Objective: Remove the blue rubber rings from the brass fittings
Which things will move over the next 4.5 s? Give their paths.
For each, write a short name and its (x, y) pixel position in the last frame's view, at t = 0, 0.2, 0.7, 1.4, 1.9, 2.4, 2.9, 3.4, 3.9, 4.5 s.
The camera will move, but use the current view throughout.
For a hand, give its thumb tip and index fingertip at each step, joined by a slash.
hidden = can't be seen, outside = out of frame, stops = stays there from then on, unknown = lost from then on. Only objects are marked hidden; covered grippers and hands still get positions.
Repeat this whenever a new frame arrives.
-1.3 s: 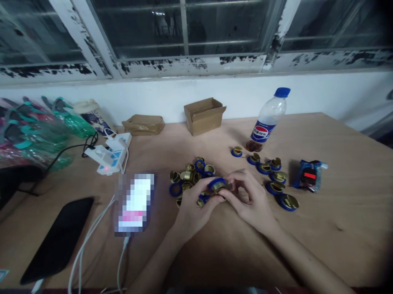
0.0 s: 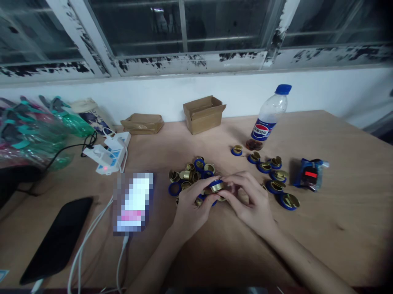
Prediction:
blue rubber ring: (216, 183) (215, 184) (217, 187) (218, 183) (218, 184) (219, 186) (217, 181) (219, 186) (219, 188) (221, 190)
left hand: (216, 193)/(220, 179) (216, 193)/(220, 179) (217, 194)/(222, 182) (215, 194)/(209, 183) (216, 193)/(213, 183) (216, 194)/(214, 186) (214, 190)/(209, 182) (216, 192)/(211, 186) (216, 192)/(212, 188) (218, 194)/(215, 191)
right hand: (222, 192)/(223, 183) (224, 191)/(222, 184) (224, 191)/(222, 185) (222, 190)/(227, 186) (223, 190)/(227, 185) (224, 190)/(225, 188) (219, 193)/(226, 182) (222, 188)/(228, 186) (223, 189)/(227, 190) (227, 190)/(229, 193)

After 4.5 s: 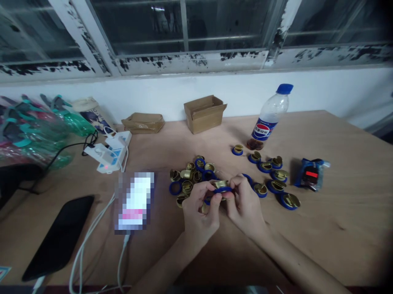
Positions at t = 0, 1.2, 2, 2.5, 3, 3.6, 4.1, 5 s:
brass fitting: (220, 185) (223, 189) (216, 184) (202, 176) (214, 191) (216, 194) (223, 195) (191, 177)
blue rubber ring: (222, 189) (223, 184) (218, 202) (233, 170) (210, 176) stops
left hand: (218, 194)/(216, 190) (222, 195)/(219, 184) (212, 181)/(214, 183) (209, 184)/(197, 169) (211, 192)/(216, 179) (211, 193)/(218, 184) (217, 196)/(226, 189) (198, 177)/(193, 169)
right hand: (227, 189)/(230, 192) (229, 188)/(232, 193) (221, 206)/(223, 203) (235, 175)/(239, 171) (217, 195)/(215, 194) (218, 188)/(217, 195) (224, 185)/(236, 199) (250, 170)/(244, 166)

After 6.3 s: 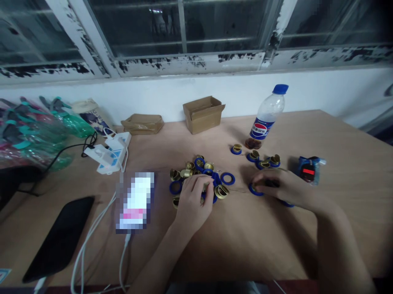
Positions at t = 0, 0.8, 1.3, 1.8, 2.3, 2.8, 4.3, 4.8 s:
brass fitting: (258, 186) (217, 181) (212, 182) (211, 183) (210, 184) (213, 185) (214, 180) (209, 178)
blue rubber ring: (255, 190) (216, 188) (209, 176) (210, 178) (209, 179) (210, 181) (214, 183) (209, 172)
left hand: (210, 185)/(215, 184) (214, 183)/(221, 175) (212, 182)/(215, 169) (213, 183)/(214, 174) (213, 184)/(213, 177) (213, 186)/(214, 180) (219, 195)/(214, 176) (211, 181)/(202, 174)
right hand: (255, 185)/(252, 184) (221, 182)/(221, 186) (218, 184)/(215, 173) (218, 185)/(217, 176) (218, 186)/(217, 178) (220, 188)/(215, 180) (223, 185)/(221, 183) (220, 181)/(220, 171)

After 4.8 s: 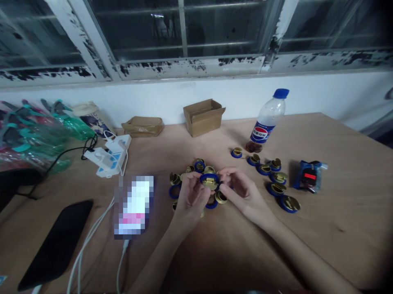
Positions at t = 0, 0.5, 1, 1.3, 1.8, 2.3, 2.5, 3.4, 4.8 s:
brass fitting: (210, 183) (211, 184) (211, 187) (212, 187) (213, 180) (199, 182) (194, 174) (218, 195) (217, 192)
blue rubber ring: (209, 177) (211, 179) (211, 184) (212, 184) (214, 188) (208, 195) (214, 188) hidden hidden
left hand: (212, 187)/(203, 179) (215, 190)/(206, 182) (215, 191)/(206, 185) (215, 191)/(207, 185) (214, 192)/(207, 187) (197, 177)/(195, 176) (196, 178)/(189, 168) (214, 199)/(223, 187) (222, 200)/(213, 179)
right hand: (221, 186)/(221, 175) (217, 190)/(220, 181) (216, 190)/(221, 185) (217, 190)/(221, 186) (220, 189)/(223, 189) (217, 199)/(210, 199) (224, 191)/(221, 189) (222, 191)/(223, 187) (228, 200)/(225, 201)

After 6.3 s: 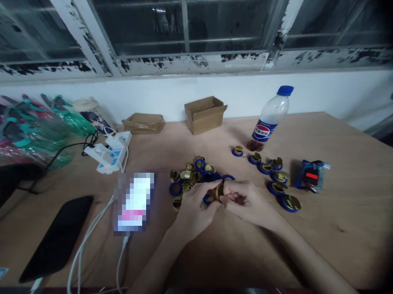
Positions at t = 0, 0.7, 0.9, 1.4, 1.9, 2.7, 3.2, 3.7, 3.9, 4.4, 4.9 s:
brass fitting: (219, 192) (205, 178) (199, 179) (207, 187) (224, 210) stops
brass fitting: (255, 156) (255, 156) (255, 156) (255, 156) (255, 156) (248, 160) (215, 179) (221, 192) (220, 192) (218, 191) (215, 185)
blue rubber ring: (254, 160) (254, 160) (254, 160) (254, 160) (254, 160) (247, 164) (214, 185) (220, 198) (216, 195) (215, 185) (215, 179)
left hand: (214, 199)/(223, 185) (208, 184)/(203, 175) (202, 182)/(200, 176) (214, 190)/(210, 182) (222, 215)/(226, 206) (216, 196)/(221, 195) (203, 178)/(209, 182) (215, 189)/(216, 177) (219, 194)/(218, 178) (219, 194)/(212, 175) (216, 192)/(210, 175)
right hand: (224, 199)/(239, 203) (233, 170)/(224, 168) (236, 168)/(225, 158) (240, 165)/(230, 158) (269, 163)/(265, 159) (251, 169)/(244, 162) (231, 189)/(217, 180) (234, 189)/(223, 199) (232, 192)/(221, 201) (239, 187)/(233, 186) (223, 189)/(222, 178)

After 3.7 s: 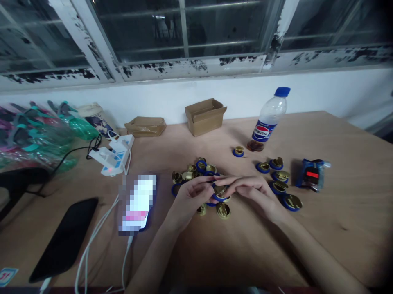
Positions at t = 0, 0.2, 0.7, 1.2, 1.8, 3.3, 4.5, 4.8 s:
brass fitting: (221, 191) (221, 191) (219, 191) (216, 185) (216, 185) (213, 185) (220, 192) (220, 194)
blue rubber ring: (220, 197) (217, 195) (216, 185) (216, 179) (214, 181) (213, 188) (217, 185) (218, 187)
left hand: (216, 189)/(217, 178) (220, 194)/(219, 179) (220, 194)/(214, 176) (217, 192)/(211, 176) (214, 192)/(212, 183) (216, 192)/(210, 185) (215, 190)/(213, 186) (214, 192)/(214, 190)
right hand: (235, 189)/(224, 199) (233, 192)/(222, 201) (239, 186)/(233, 186) (224, 189)/(223, 178) (225, 191)/(221, 180) (222, 191)/(217, 185) (225, 190)/(224, 186) (224, 191)/(224, 189)

